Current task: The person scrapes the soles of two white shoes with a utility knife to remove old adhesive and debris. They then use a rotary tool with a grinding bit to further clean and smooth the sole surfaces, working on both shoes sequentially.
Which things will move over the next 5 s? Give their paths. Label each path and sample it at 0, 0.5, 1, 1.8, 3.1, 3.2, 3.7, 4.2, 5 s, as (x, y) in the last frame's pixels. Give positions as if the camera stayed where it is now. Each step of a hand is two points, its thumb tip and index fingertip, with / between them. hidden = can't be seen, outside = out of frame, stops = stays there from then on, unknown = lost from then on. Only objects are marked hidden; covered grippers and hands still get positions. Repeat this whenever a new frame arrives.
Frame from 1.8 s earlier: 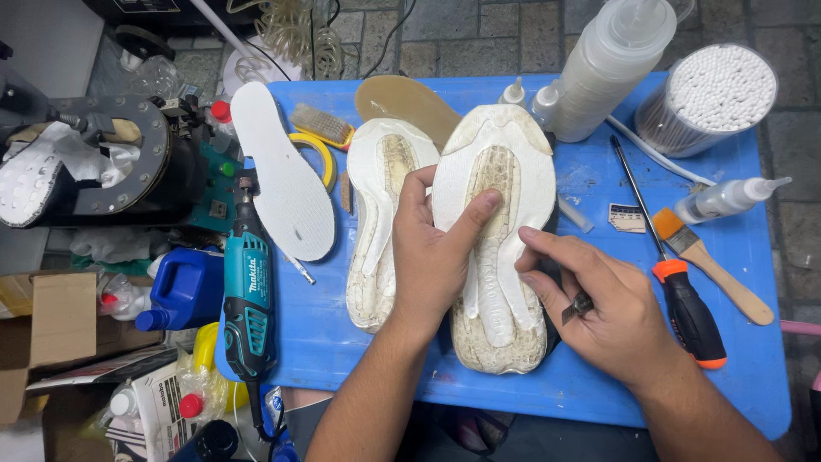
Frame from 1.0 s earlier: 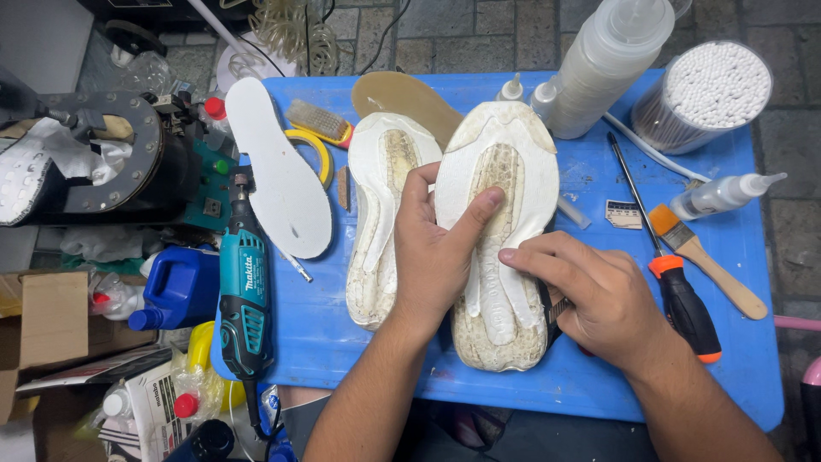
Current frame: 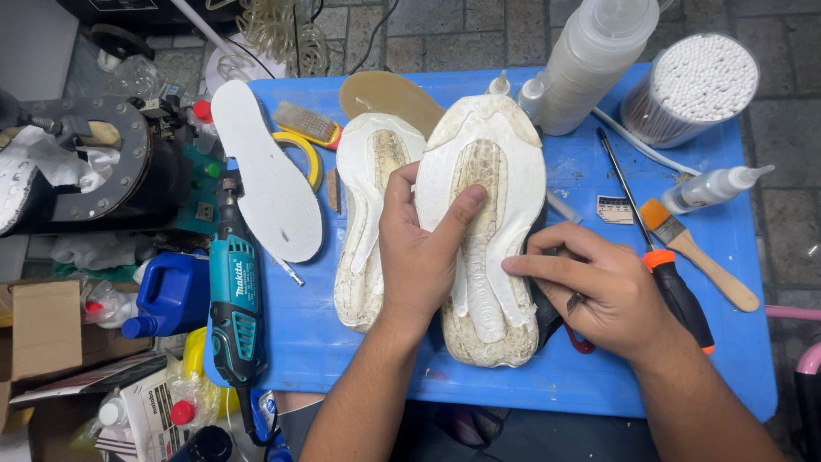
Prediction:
dark utility knife: (575, 300) (576, 293) (557, 259) (534, 266) (562, 272) stops
left hand: (478, 193)/(449, 169) (476, 193)/(449, 168) (470, 191)/(450, 157) (478, 193)/(457, 159) (484, 196)/(462, 159) stops
right hand: (532, 280)/(510, 260) (531, 274)/(529, 261) (554, 275)/(545, 250) (540, 278)/(534, 256) (554, 284)/(539, 259) (552, 283)/(540, 258) (558, 286)/(543, 258) (548, 285)/(538, 261) (551, 287)/(543, 266)

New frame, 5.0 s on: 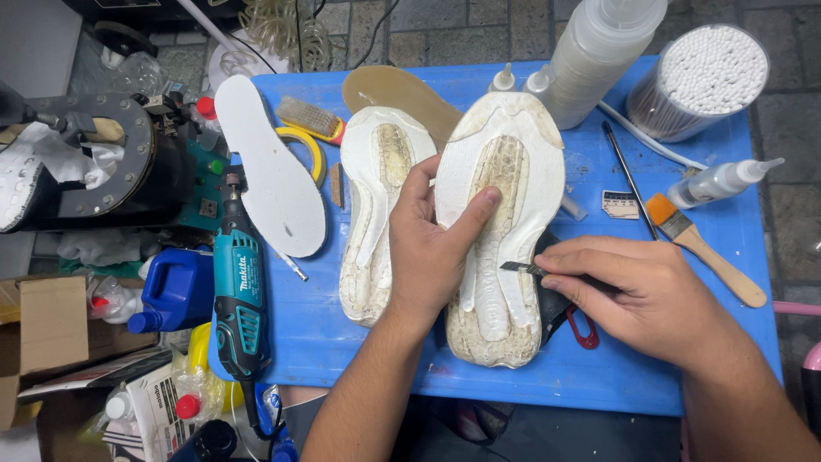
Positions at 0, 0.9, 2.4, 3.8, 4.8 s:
right hand: (556, 286)/(548, 264) (557, 283)/(549, 258) (555, 288)/(547, 265) (564, 295)/(551, 270) (562, 306)/(552, 277)

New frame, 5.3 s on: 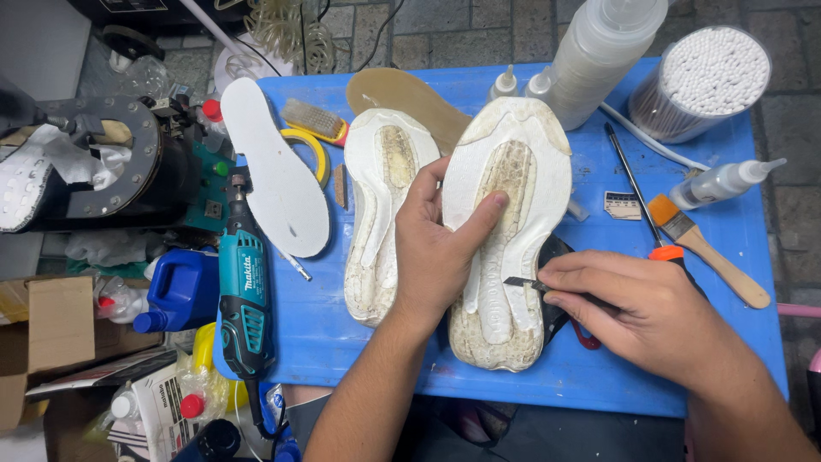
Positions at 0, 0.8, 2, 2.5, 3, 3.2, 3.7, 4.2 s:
dark utility knife: (564, 290) (573, 304) (545, 285) (576, 294) (566, 286) (557, 286) (564, 289) (557, 288)
right hand: (557, 304)/(549, 277) (568, 313)/(557, 289) (554, 295)/(542, 274) (572, 306)/(571, 273) (563, 305)/(556, 276) (554, 304)/(545, 274) (565, 303)/(552, 276) (556, 306)/(544, 274)

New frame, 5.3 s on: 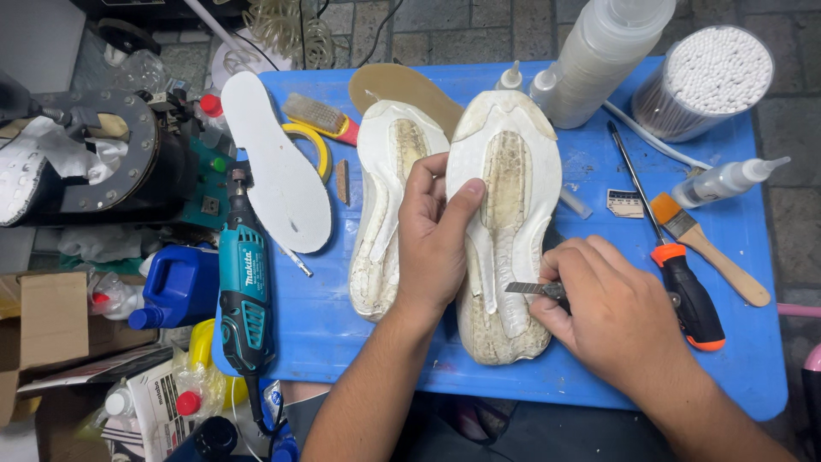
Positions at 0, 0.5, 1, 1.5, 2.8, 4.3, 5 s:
white-soled sneaker with dark upper: (505, 227) (498, 223) (496, 231) (497, 237) (480, 211) stops
dark utility knife: (552, 291) (568, 308) (550, 312) (547, 309) (561, 309) (543, 302) (539, 299)
left hand: (476, 182)/(469, 158) (468, 182)/(455, 168) (454, 190)/(467, 156) (485, 197)/(508, 151) (418, 195)/(465, 120) (413, 191)/(465, 121) (404, 187)/(464, 119)
right hand: (532, 306)/(552, 276) (547, 321)/(561, 292) (507, 304)/(517, 285) (510, 304)/(519, 293) (551, 315)/(546, 284) (546, 313)/(536, 281) (546, 310)/(531, 280)

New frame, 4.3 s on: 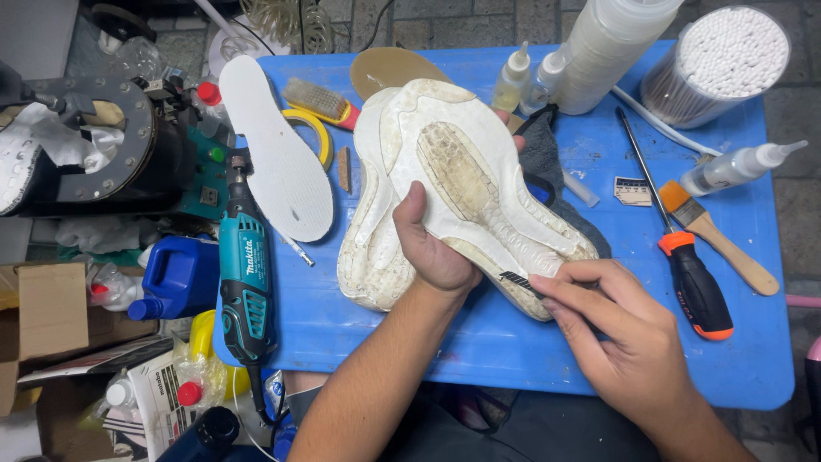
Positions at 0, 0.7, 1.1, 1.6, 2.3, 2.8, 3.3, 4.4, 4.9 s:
dark utility knife: (549, 296) (545, 294) (552, 301) (551, 300) (541, 298) (540, 299) (545, 291) (596, 291) (557, 302)
left hand: (416, 182)/(470, 110) (408, 178)/(470, 108) (401, 178)/(467, 108) (392, 176)/(468, 106) (381, 177)/(453, 103) (381, 177)/(452, 104) (381, 183)/(447, 105) (393, 166)/(476, 105) (401, 173)/(467, 121)
right hand: (552, 308)/(542, 276) (551, 305)/(537, 274) (553, 312)/(543, 280) (557, 313)/(545, 282) (548, 312)/(543, 282) (544, 309)/(540, 281) (518, 300)/(542, 277) (557, 287)/(573, 264) (524, 284)/(530, 269)

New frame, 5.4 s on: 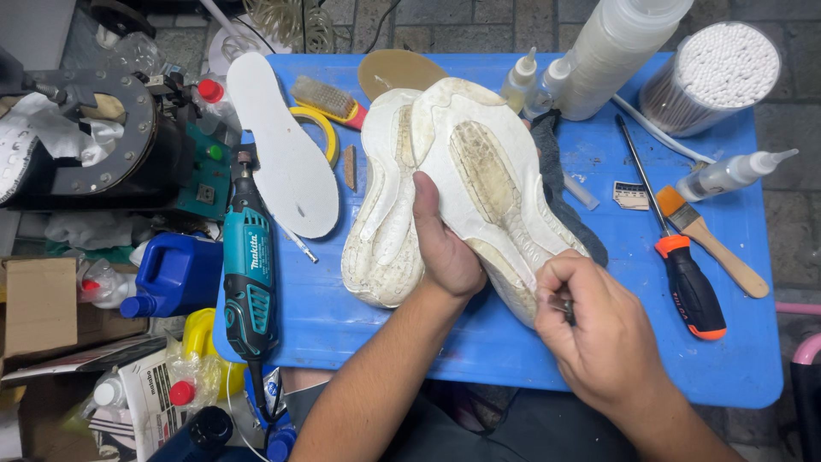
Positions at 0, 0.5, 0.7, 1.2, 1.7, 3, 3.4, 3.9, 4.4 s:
white-soled sneaker with dark upper: (500, 205) (537, 235) (535, 256) (511, 280) (517, 260) (508, 265) stops
dark utility knife: (563, 305) (610, 292) (628, 287) (625, 280) (617, 254) (551, 272) (525, 257) (507, 268) (504, 274)
left hand: (412, 173)/(491, 123) (486, 163)/(518, 156) (517, 263)/(502, 168) (485, 275)/(469, 214) (490, 290)/(487, 205) (491, 304)/(470, 232) (491, 295)/(471, 233) stops
right hand: (538, 301)/(549, 288) (552, 285)/(593, 253) (567, 279)/(575, 250) (594, 287)/(587, 254) (607, 265)/(603, 235) (537, 285)/(534, 251) (524, 272)/(522, 244) (510, 278)/(509, 255) (511, 286)/(505, 261)

